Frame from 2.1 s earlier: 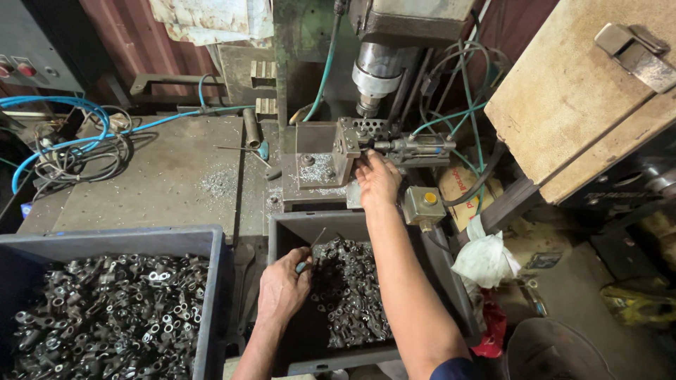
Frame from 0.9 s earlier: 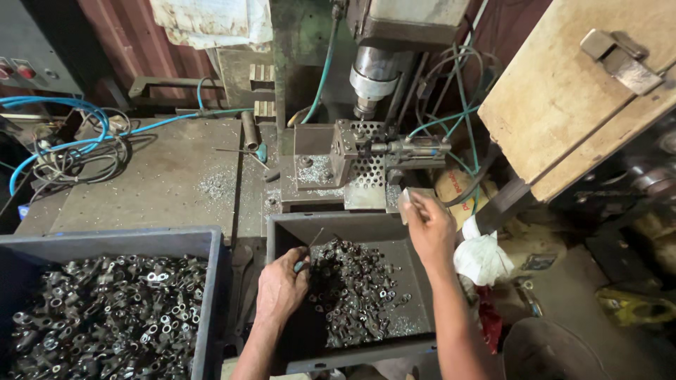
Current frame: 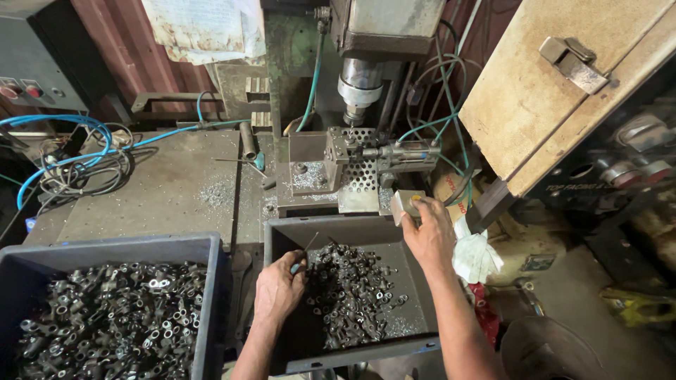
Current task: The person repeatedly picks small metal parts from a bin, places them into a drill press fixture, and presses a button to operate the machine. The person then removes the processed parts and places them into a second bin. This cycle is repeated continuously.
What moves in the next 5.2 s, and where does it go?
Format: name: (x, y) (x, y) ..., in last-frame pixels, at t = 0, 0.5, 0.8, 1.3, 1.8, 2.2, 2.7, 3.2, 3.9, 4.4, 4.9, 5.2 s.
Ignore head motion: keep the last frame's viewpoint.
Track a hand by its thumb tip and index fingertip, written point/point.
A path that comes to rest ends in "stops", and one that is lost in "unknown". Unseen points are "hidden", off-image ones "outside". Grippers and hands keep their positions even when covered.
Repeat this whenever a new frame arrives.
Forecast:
thin metal tool with teal handle: (300, 261) (301, 258) (304, 257) (309, 256) (310, 250) (305, 254) (303, 254) (283, 250) (269, 249) stops
small dark metal rocker part: hidden hidden hidden hidden (417, 220) (397, 288) (389, 288) stops
left hand: (302, 265)/(301, 253) (303, 264)/(301, 251) (306, 262)/(304, 251) (309, 265)/(307, 251) (307, 261)/(308, 249) (306, 263)/(306, 249) (301, 266)/(300, 249) (289, 250)/(286, 241) (277, 248)/(272, 237) stops
right hand: (405, 216)/(415, 201) (401, 214)/(416, 197) (405, 211)/(418, 196) (408, 207)/(420, 195) (405, 226)/(422, 199) (393, 292)/(400, 273) (386, 292)/(392, 276) stops

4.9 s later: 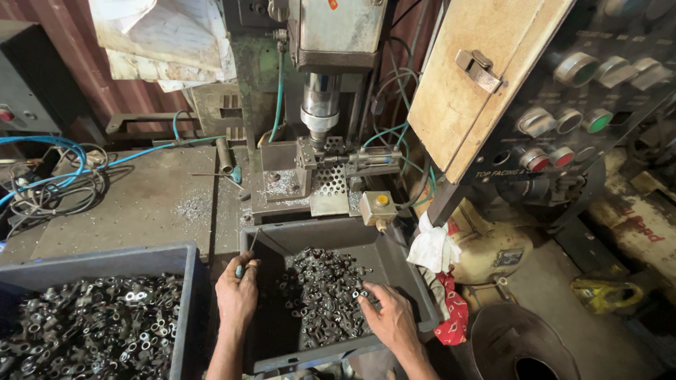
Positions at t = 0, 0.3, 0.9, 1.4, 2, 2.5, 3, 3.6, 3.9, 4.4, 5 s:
thin metal tool with teal handle: (243, 262) (243, 262) (244, 261) (244, 262) (244, 262) (244, 262) (244, 260) (177, 278) (126, 300) (124, 314) (116, 313)
left hand: (253, 263)/(249, 254) (253, 264)/(250, 254) (254, 264)/(250, 255) (253, 264)/(250, 254) (252, 264)/(250, 254) (252, 264)/(250, 255) (253, 264)/(251, 255) (188, 275)/(183, 264) (131, 308)/(128, 296) (143, 333)/(132, 328) (129, 322)/(125, 332)

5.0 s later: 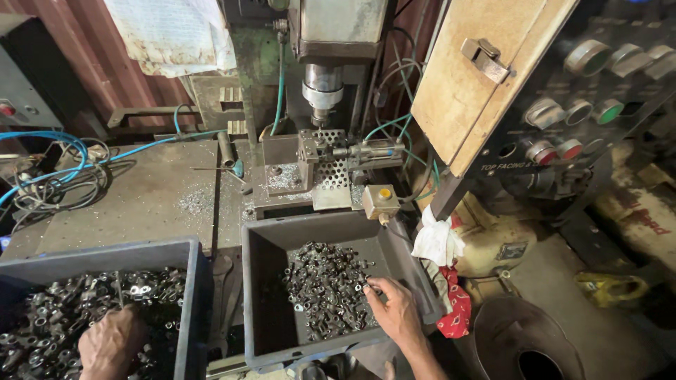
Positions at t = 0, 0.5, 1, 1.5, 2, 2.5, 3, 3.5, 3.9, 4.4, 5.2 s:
thin metal tool with teal handle: (121, 306) (130, 306) (135, 304) (141, 304) (138, 304) (135, 305) (135, 303) (130, 303) (130, 302) (132, 305) (135, 308)
left hand: (134, 316)/(130, 325) (140, 319)/(138, 323) (139, 318)/(140, 321) (143, 316)/(143, 325) (142, 314)/(143, 323) (138, 320)/(139, 326) (141, 319)/(141, 327) (142, 315)/(138, 321) (143, 313)/(139, 320) (142, 316)/(137, 330) (157, 319)/(144, 322)

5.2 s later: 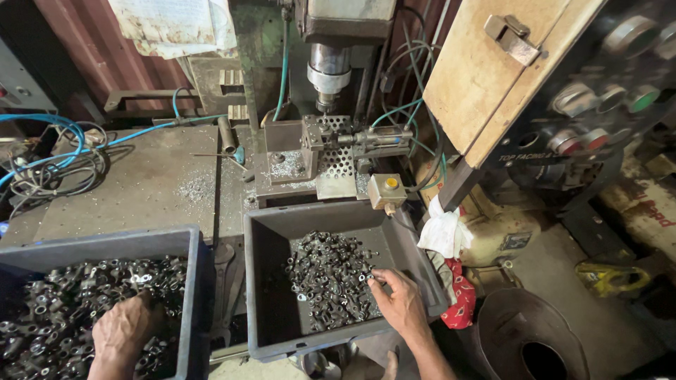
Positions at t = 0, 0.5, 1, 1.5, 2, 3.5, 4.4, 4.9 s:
thin metal tool with teal handle: (137, 293) (141, 297) (131, 287) (138, 275) (129, 291) (135, 290) (136, 295) (142, 280)
left hand: (160, 305)/(147, 307) (159, 309)/(151, 312) (150, 294)/(141, 296) (106, 273)/(123, 277) (162, 290)/(130, 303) (151, 297)/(147, 305) (157, 307)/(150, 308) (164, 287)/(160, 289)

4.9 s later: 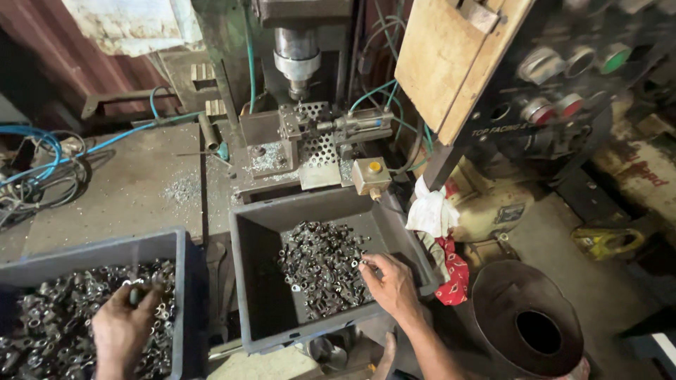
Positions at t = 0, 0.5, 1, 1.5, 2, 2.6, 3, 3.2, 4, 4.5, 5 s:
thin metal tool with teal handle: (135, 285) (305, 271) (343, 269) (352, 269) (342, 262) (335, 252) (291, 198) (289, 183) (286, 178) (287, 175) (285, 172)
small dark metal rocker part: (154, 285) (312, 265) (348, 262) (356, 264) (355, 266) (350, 274) stops
left hand: (159, 289)/(155, 292) (312, 275)/(303, 270) (343, 276)/(337, 268) (350, 276)/(346, 268) (350, 270)/(347, 263) (343, 262)/(340, 256) (294, 206)/(294, 193) (290, 195)/(291, 182) (289, 188)/(287, 177) (291, 184)/(288, 174) (289, 183)/(287, 170)
right hand: (363, 266)/(366, 257) (359, 271)/(364, 257) (359, 273)/(362, 258) (361, 274)/(361, 257) (362, 271)/(362, 262) (359, 276)/(358, 269) stops

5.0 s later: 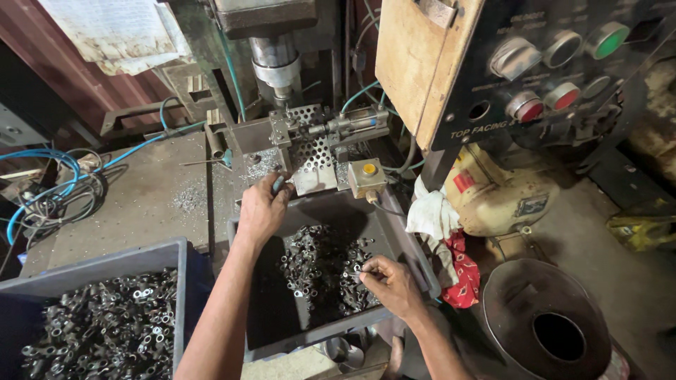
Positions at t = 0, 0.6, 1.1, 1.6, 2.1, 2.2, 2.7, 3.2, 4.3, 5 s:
left hand: (287, 188)/(286, 175) (286, 181)/(281, 169) (286, 181)/(282, 170) (291, 179)/(290, 169) (294, 178)/(290, 169) (295, 177)/(290, 168) (297, 178)/(292, 169) (285, 183)/(287, 174) (285, 182)/(284, 171) (292, 174)/(291, 168)

